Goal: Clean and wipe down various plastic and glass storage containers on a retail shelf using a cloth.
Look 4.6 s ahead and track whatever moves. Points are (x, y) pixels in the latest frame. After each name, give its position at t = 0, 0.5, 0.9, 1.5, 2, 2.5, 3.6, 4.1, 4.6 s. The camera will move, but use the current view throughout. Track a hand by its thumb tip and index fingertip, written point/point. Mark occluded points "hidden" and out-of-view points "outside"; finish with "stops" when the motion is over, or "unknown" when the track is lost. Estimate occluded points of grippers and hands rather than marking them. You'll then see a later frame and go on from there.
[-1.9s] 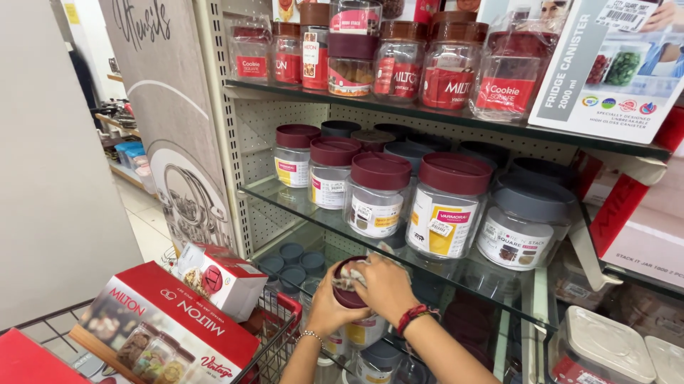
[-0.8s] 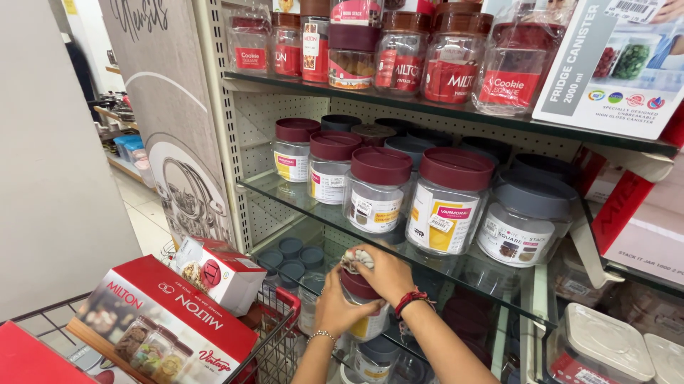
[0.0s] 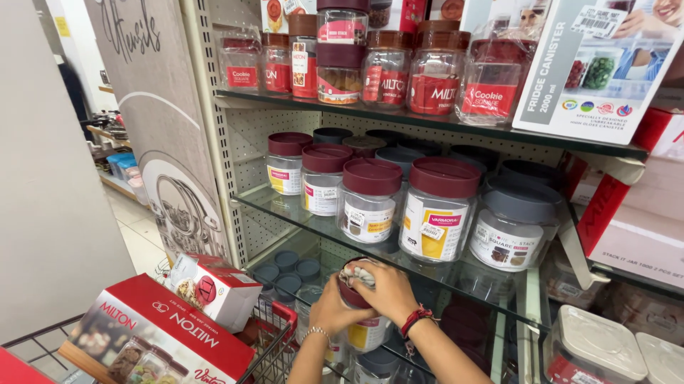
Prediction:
clear plastic jar with maroon lid: (363, 311) (364, 312) (363, 309) (363, 309) (363, 309) (363, 313) (358, 321) (383, 338) (399, 324)
off-white wiping cloth: (359, 274) (358, 274) (356, 275) (359, 276) (358, 268) (361, 274) (368, 293) (425, 317) (380, 327)
left hand: (374, 316)/(341, 274) (378, 312)/(349, 272) (378, 312)/(343, 271) (377, 311)/(344, 269) (377, 312)/(342, 271) (367, 304)/(338, 271) (374, 347)/(333, 293) (390, 375)/(353, 315) (397, 375)/(352, 314)
right hand: (355, 280)/(354, 266) (356, 278)/(348, 269) (360, 274)/(352, 264) (355, 282)/(347, 270) (361, 270)/(355, 257) (347, 292)/(345, 270) (366, 305)/(362, 286) (441, 303)/(450, 288) (372, 335)/(369, 315)

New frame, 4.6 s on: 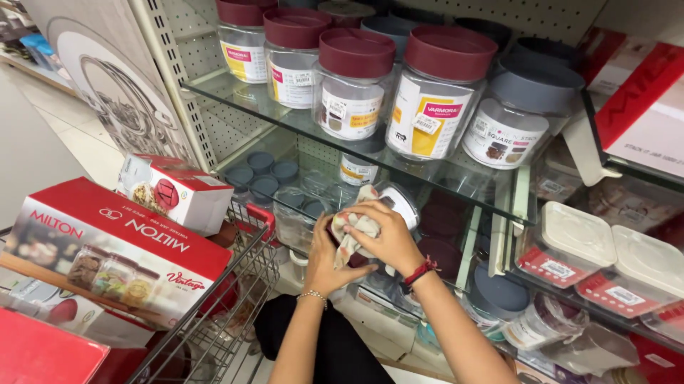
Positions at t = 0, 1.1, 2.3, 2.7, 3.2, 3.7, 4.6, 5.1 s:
off-white wiping cloth: (356, 226) (387, 190) (373, 196) (396, 187) (354, 216) (389, 186) (401, 185) (360, 211)
left hand: (373, 267)/(328, 214) (379, 254)/(332, 209) (386, 261)/(346, 213) (387, 260)/(336, 213) (378, 263)/(345, 216) (390, 260)/(346, 215) (387, 265)/(342, 219) (381, 257)/(331, 223)
right hand: (347, 234)/(345, 215) (369, 190)/(379, 186) (359, 198)/(366, 187) (389, 179)/(403, 168) (345, 213)/(348, 201) (379, 182)/(394, 171) (392, 186)/(397, 174) (352, 210)/(353, 197)

